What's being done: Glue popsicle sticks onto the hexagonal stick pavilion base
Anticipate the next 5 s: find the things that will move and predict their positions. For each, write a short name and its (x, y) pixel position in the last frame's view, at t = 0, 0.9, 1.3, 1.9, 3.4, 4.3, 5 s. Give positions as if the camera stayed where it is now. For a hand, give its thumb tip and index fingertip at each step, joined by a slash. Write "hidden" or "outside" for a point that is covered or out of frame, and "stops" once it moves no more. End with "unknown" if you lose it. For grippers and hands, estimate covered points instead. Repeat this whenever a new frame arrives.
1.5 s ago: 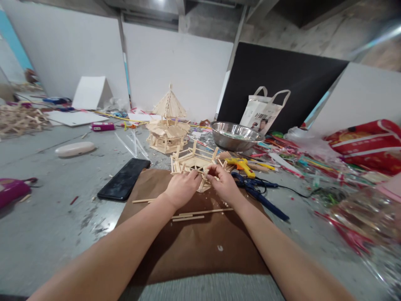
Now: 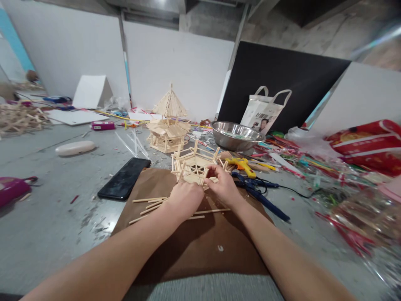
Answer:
short thin wooden stick: (202, 184) (195, 166) (200, 174) stops
left hand: (195, 192)/(197, 194) (186, 165)/(183, 158) (190, 169)/(187, 172) (189, 169)/(186, 173) (189, 171)/(185, 174) stops
right hand: (207, 179)/(206, 168) (206, 179)/(205, 169) (212, 177)/(211, 167) (212, 177)/(211, 167) (212, 177)/(211, 167) (213, 177)/(211, 167) (215, 178)/(214, 166)

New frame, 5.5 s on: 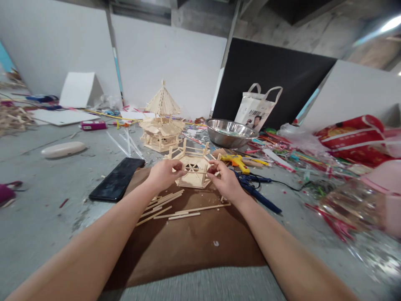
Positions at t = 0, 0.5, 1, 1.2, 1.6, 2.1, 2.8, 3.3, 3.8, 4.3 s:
short thin wooden stick: (196, 173) (206, 172) (205, 186) (206, 190) (207, 193) (206, 192) (211, 187) (207, 180) (203, 173) (201, 170)
blue ratchet cutter: (248, 183) (248, 183) (248, 183) (248, 183) (244, 181) (246, 183) (278, 152) (255, 152) (246, 162) (215, 177)
left hand: (185, 172)/(180, 173) (206, 182)/(209, 176) (203, 187)/(202, 192) (203, 190)/(201, 195) (204, 194)/(204, 199) (205, 192)/(202, 200) (213, 187)/(210, 198) (220, 197)/(217, 203) (206, 174)/(205, 182) (203, 174)/(200, 184)
right hand: (210, 174)/(208, 163) (210, 175)/(205, 159) (210, 187)/(206, 169) (227, 178)/(224, 174) (246, 179)/(248, 183) (247, 192)/(253, 188) (280, 171)/(271, 165) (257, 167)/(239, 163) (237, 177)/(236, 165) (222, 192)/(217, 171)

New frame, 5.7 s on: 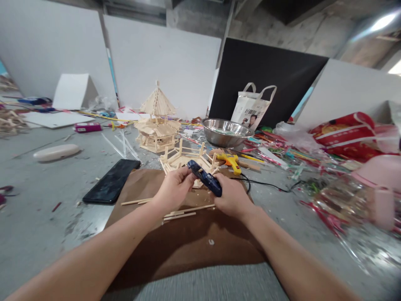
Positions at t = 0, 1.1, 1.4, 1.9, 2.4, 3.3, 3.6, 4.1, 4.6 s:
left hand: (197, 174)/(193, 184) (198, 174)/(195, 184) (198, 174)/(201, 177) (199, 178)/(196, 188) (197, 175)/(200, 177) (199, 179)/(195, 188) (199, 173)/(198, 183) (200, 175)/(197, 185) (200, 180)/(197, 190)

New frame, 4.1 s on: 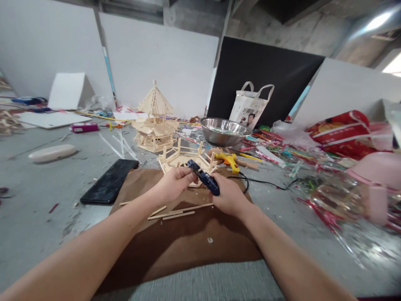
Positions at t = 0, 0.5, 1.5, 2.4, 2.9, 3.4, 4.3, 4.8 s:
short thin wooden stick: (196, 171) (198, 176) (192, 169) (183, 160) (177, 158) (183, 169) (191, 171) (188, 174)
blue ratchet cutter: (206, 177) (206, 180) (202, 176) (235, 161) (245, 166) (246, 170) (246, 175) (246, 175)
left hand: (198, 174)/(195, 184) (199, 179)/(196, 189) (194, 172)/(193, 180) (184, 162)/(184, 162) (178, 160)/(176, 164) (188, 173)/(185, 173) (191, 171)/(188, 172) (180, 175)/(182, 162)
right hand: (213, 193)/(208, 183) (214, 196)/(205, 180) (208, 191)/(208, 187) (230, 168)/(245, 163) (239, 171)/(255, 168) (238, 170)/(248, 164) (193, 174)/(196, 153) (195, 173)/(196, 156)

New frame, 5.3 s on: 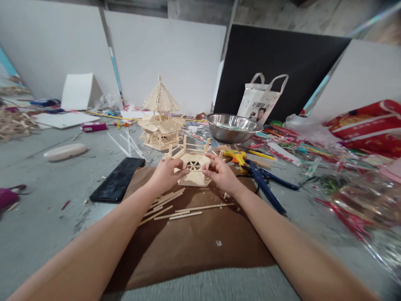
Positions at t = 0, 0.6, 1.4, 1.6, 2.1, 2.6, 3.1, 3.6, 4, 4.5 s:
right hand: (203, 172)/(204, 155) (204, 173)/(204, 157) (203, 174)/(207, 168) (203, 173)/(206, 169) (203, 172)/(206, 169) (203, 171)/(205, 169) (203, 172)/(206, 169) (203, 171)/(205, 167) (204, 170)/(204, 164) (203, 168)/(202, 168)

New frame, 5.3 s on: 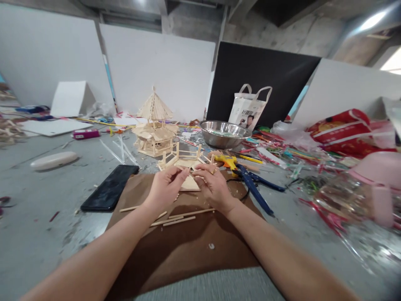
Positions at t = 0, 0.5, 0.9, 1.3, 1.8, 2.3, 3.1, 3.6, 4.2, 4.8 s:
short thin wooden stick: (191, 171) (191, 185) (192, 189) (196, 193) (197, 198) (198, 199) (199, 201) (200, 206) (195, 192) (192, 182)
yellow hot glue gun: (228, 161) (229, 162) (229, 160) (235, 138) (245, 151) (250, 155) (243, 155) (242, 169) (236, 172) (233, 174)
left hand: (188, 171)/(188, 179) (196, 182)/(192, 191) (197, 185)/(192, 194) (198, 192)/(193, 199) (200, 195)/(195, 203) (200, 197)/(195, 205) (203, 198)/(195, 205) (204, 201)/(198, 210) (197, 189)/(194, 198) (196, 184)/(192, 196)
right hand: (197, 177)/(192, 174) (234, 159)/(235, 162) (225, 163)/(231, 163) (233, 141)/(231, 145) (242, 154)/(243, 158) (254, 155)/(247, 159) (247, 158)/(240, 155) (232, 178)/(232, 178) (233, 181)/(225, 178) (230, 176)/(227, 182)

